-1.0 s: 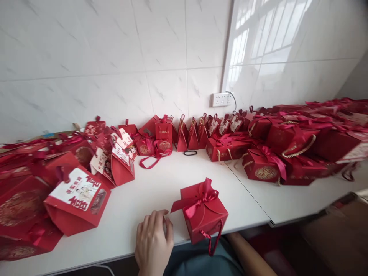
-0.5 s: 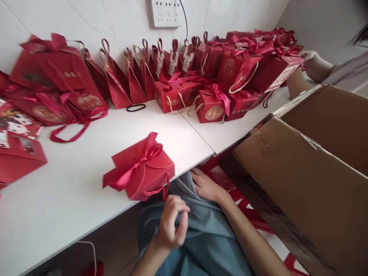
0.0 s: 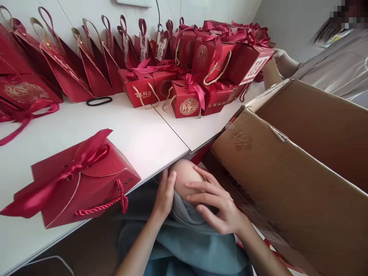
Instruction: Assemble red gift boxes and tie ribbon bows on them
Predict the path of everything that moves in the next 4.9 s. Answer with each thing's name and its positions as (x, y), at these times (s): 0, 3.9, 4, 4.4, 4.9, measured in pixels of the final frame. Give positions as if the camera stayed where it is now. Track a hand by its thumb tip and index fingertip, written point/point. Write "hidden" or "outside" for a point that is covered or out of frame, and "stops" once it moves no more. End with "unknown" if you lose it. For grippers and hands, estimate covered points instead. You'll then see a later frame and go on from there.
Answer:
left hand: (173, 170)/(173, 160) (142, 203)/(152, 185) (154, 194)/(158, 180) (175, 180)/(172, 166) (161, 174)/(161, 169)
right hand: (199, 205)/(187, 202) (182, 208)/(177, 186) (175, 201)/(177, 170) (187, 167)/(179, 165) (163, 175)/(161, 167)

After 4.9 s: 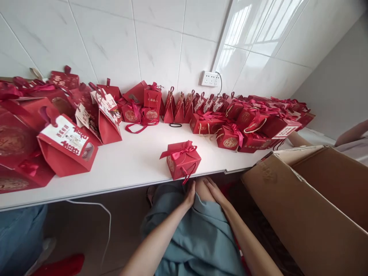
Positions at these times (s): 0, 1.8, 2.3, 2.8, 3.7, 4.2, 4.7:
red gift box with ribbon bow and cord handle: (183, 160) (183, 160) (183, 160) (183, 160) (191, 154) (182, 158) (167, 132)

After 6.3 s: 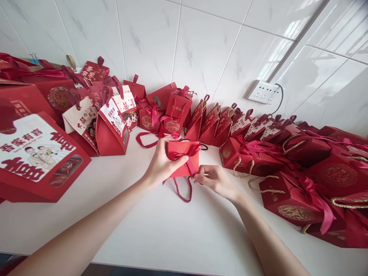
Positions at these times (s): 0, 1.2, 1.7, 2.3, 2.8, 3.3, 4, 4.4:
red gift box with ribbon bow and cord handle: (184, 159) (188, 164) (188, 162) (193, 168) (192, 161) (193, 158) (190, 160) (192, 161)
left hand: (187, 155)/(176, 141) (192, 163)/(178, 145) (192, 162)/(178, 144) (199, 177)/(188, 152) (189, 160)/(180, 150) (183, 153)/(177, 159) (178, 149)/(174, 156) (181, 151)/(176, 159)
right hand: (193, 174)/(200, 183) (174, 203)/(175, 210) (176, 218)/(179, 225) (201, 164)/(213, 172) (207, 161)/(209, 168) (209, 158)/(210, 163) (211, 156)/(211, 162) (212, 154)/(214, 162)

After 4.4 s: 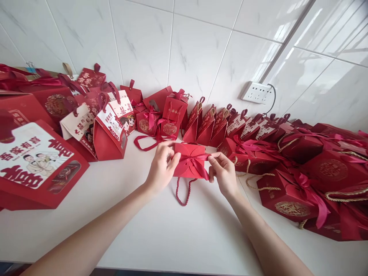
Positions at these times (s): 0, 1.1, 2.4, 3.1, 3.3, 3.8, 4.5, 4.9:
left hand: (178, 152)/(173, 159) (186, 159)/(173, 144) (189, 162)/(176, 148) (177, 149)/(173, 145) (188, 159)/(174, 145) (189, 161)/(175, 147) (188, 160)/(174, 146) (186, 160)/(173, 145)
right hand: (208, 153)/(211, 161) (209, 165)/(211, 174) (177, 181)/(182, 197) (181, 185)/(187, 199) (180, 189)/(188, 201) (180, 198)/(191, 206) (202, 164)/(210, 170) (196, 173)/(205, 181)

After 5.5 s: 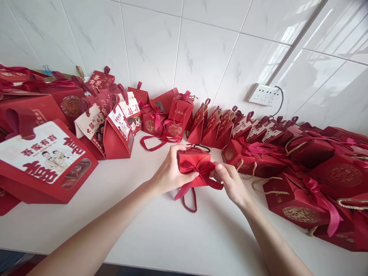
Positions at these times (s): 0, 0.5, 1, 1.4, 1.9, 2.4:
left hand: (196, 172)/(185, 150) (194, 167)/(186, 154) (188, 158)/(182, 158) (186, 154)/(181, 159) (182, 153)/(178, 160) (182, 153)/(178, 159)
right hand: (216, 161)/(218, 179) (207, 162)/(211, 175) (205, 164)/(207, 173) (208, 161)/(209, 168) (208, 160)/(209, 167) (213, 158)/(211, 162)

